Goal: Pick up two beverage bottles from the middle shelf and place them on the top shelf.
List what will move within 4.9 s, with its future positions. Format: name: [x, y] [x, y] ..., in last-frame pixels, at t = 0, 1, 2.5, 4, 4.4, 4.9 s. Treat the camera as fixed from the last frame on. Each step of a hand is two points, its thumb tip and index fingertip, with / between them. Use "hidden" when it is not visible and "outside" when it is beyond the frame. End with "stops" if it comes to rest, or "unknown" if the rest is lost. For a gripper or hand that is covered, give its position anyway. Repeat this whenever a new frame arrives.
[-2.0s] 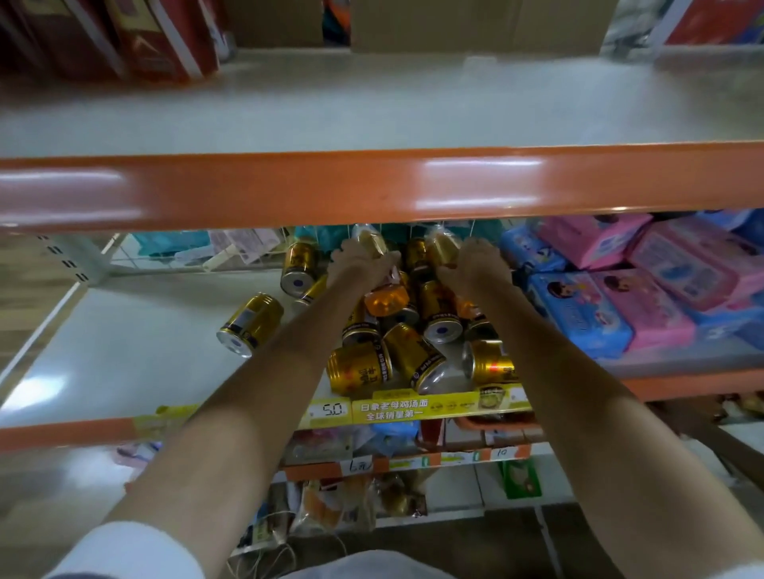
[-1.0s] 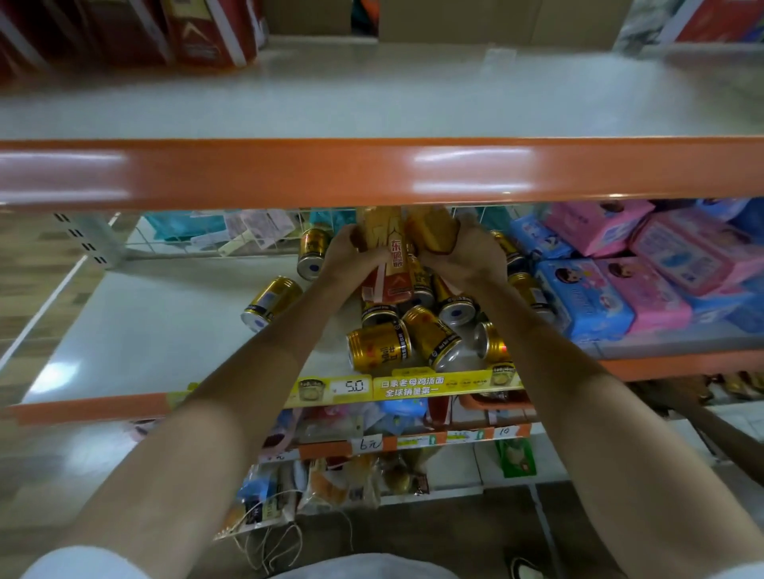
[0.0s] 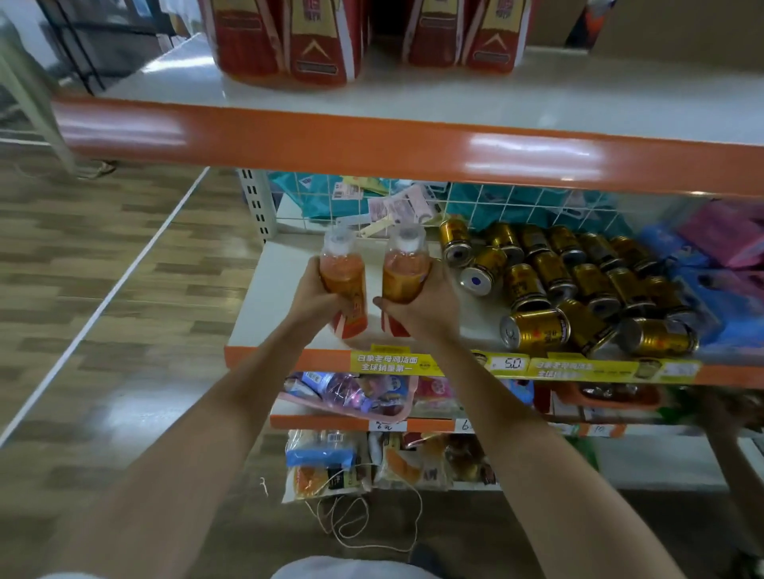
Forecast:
orange drink bottle: [344, 282] [349, 284] [333, 269] [438, 357] [472, 99] outside
orange drink bottle: [405, 279] [401, 286] [404, 268] [572, 379] [710, 211] outside
left hand: [353, 312]/[340, 270] [360, 313]/[345, 271] [355, 291]/[334, 258] [492, 419]/[439, 314] [582, 185]/[497, 28] outside
right hand: [376, 299]/[419, 265] [390, 325]/[418, 278] [376, 278]/[415, 249] [515, 400]/[570, 323] [614, 230]/[697, 106] outside

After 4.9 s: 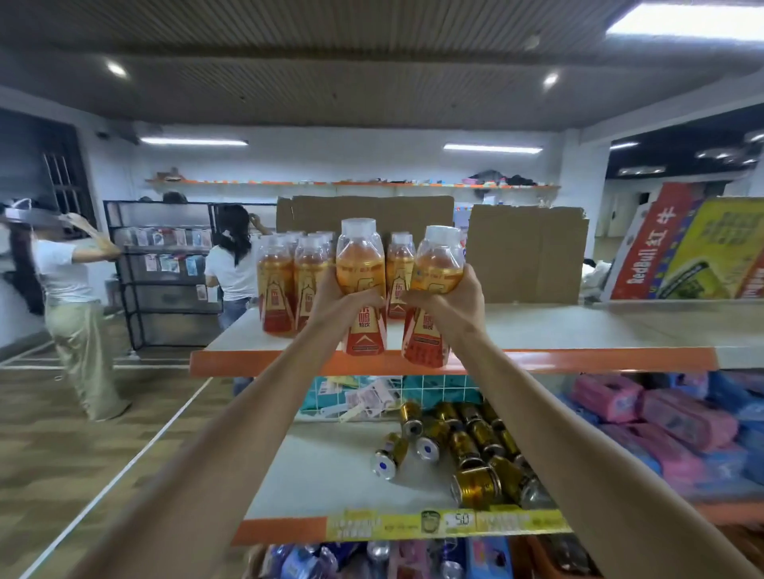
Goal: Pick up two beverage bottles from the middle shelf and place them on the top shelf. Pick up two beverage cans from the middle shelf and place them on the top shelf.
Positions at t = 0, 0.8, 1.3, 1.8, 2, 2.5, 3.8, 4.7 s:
orange drink bottle: [433, 295] [407, 290] [409, 289] [409, 290] [406, 289] [404, 288] [399, 289] [397, 289]
left hand: [386, 301]/[362, 273] [378, 290]/[368, 267] [378, 294]/[356, 279] [387, 302]/[363, 283] [386, 300]/[361, 282] [387, 302]/[361, 283] [384, 304]/[363, 285] [363, 313]/[360, 330]
right hand: [401, 295]/[437, 270] [389, 288]/[406, 267] [390, 290]/[411, 265] [397, 292]/[414, 273] [393, 290]/[411, 271] [393, 286]/[404, 269] [391, 290]/[406, 269] [408, 321]/[423, 321]

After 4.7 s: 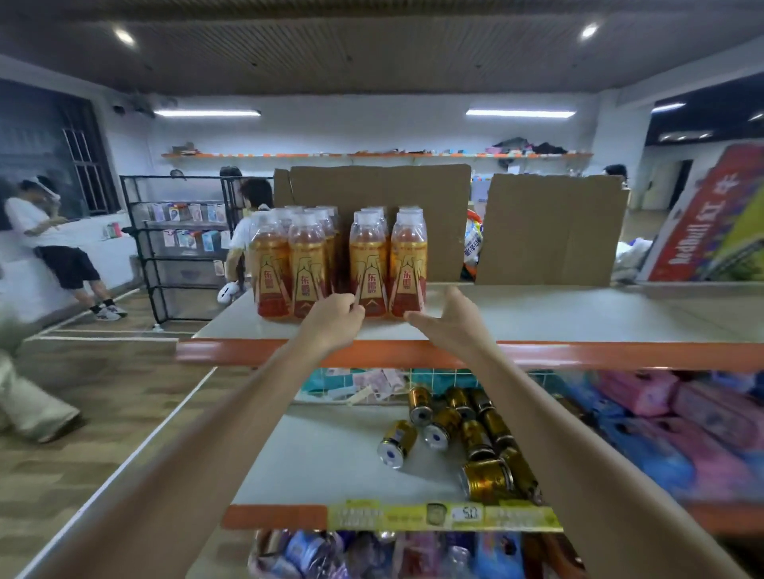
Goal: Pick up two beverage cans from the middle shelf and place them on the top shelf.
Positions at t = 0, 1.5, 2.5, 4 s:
gold beverage can: [398, 442] [398, 442] [388, 441] [370, 444]
gold beverage can: [442, 427] [442, 427] [446, 420] [415, 454]
left hand: [360, 301]/[356, 321] [409, 446]/[402, 438] [392, 448]/[388, 430] [380, 443]/[357, 426]
right hand: [411, 311]/[428, 311] [425, 455]/[431, 439] [434, 451]/[435, 419] [399, 469]/[424, 453]

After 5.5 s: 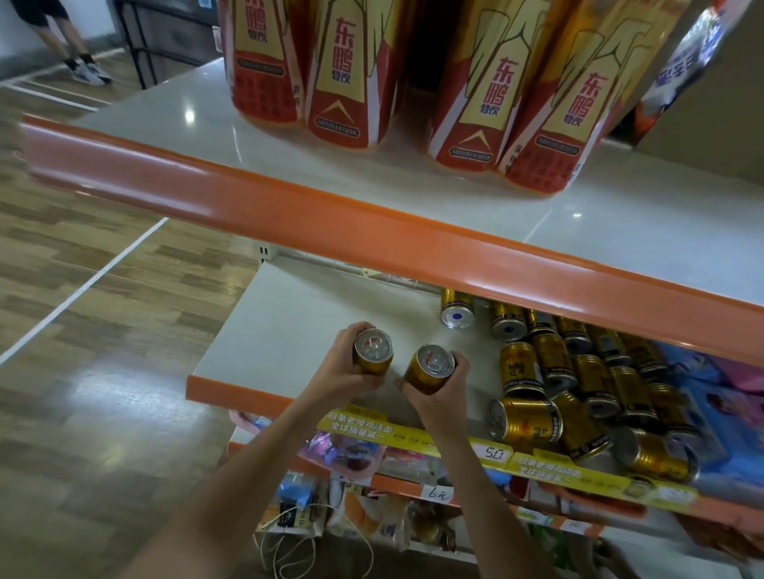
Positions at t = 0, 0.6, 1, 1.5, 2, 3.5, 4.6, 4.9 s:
gold beverage can: [372, 353] [371, 353] [371, 353] [371, 354] [373, 352] [503, 485] outside outside
gold beverage can: [430, 369] [429, 365] [422, 379] [420, 365] [421, 363] [596, 540] outside outside
left hand: [382, 382]/[375, 331] [384, 381]/[374, 332] [380, 384]/[372, 334] [384, 384]/[372, 333] [392, 379]/[371, 336] [547, 541]/[516, 436] outside outside
right hand: [396, 388]/[440, 352] [395, 376]/[446, 350] [407, 403]/[437, 371] [395, 378]/[436, 374] [393, 380]/[426, 348] [532, 530]/[575, 479] outside outside

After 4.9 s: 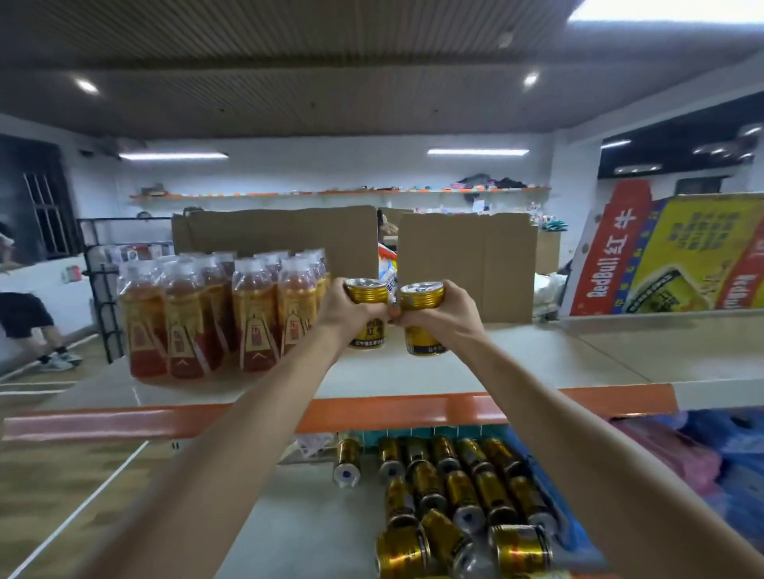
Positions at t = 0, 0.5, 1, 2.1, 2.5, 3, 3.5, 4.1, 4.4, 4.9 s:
gold beverage can: [365, 313] [377, 304] [379, 313] stops
left hand: [401, 313]/[371, 286] [396, 302]/[374, 283] [400, 311]/[386, 298] [393, 316]/[370, 299] [397, 318]/[369, 302] [391, 294]/[381, 307] [380, 359]/[371, 375] [382, 439]/[365, 473] [393, 526]/[380, 549] [413, 545]/[406, 528]
right hand: [392, 319]/[416, 298] [395, 312]/[418, 292] [394, 317]/[399, 306] [403, 327]/[418, 306] [403, 327]/[420, 307] [424, 317]/[433, 304] [414, 381]/[428, 359] [394, 486]/[377, 447] [413, 548]/[416, 517] [436, 544]/[443, 528]

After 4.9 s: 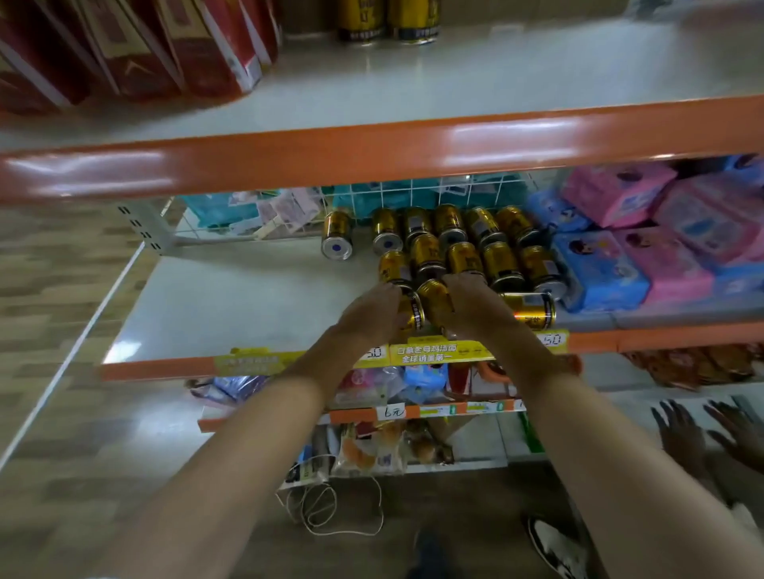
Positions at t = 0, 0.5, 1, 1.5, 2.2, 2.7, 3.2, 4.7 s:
gold beverage can: [406, 313] [399, 313] [343, 308] [318, 311] [315, 305] [320, 305] [317, 308] [330, 302]
gold beverage can: [437, 303] [433, 298] [430, 300] [403, 292] [366, 307] [363, 309] [366, 308] [396, 301]
left hand: [407, 315]/[400, 299] [398, 336]/[384, 300] [348, 320]/[337, 277] [320, 330]/[313, 287] [312, 320]/[319, 282] [307, 321]/[325, 286] [322, 332]/[320, 289] [354, 316]/[324, 277]
right hand: [432, 314]/[440, 300] [420, 317]/[433, 281] [418, 323]/[427, 278] [385, 316]/[403, 268] [346, 324]/[367, 282] [347, 323]/[364, 285] [344, 330]/[370, 292] [368, 311]/[394, 280]

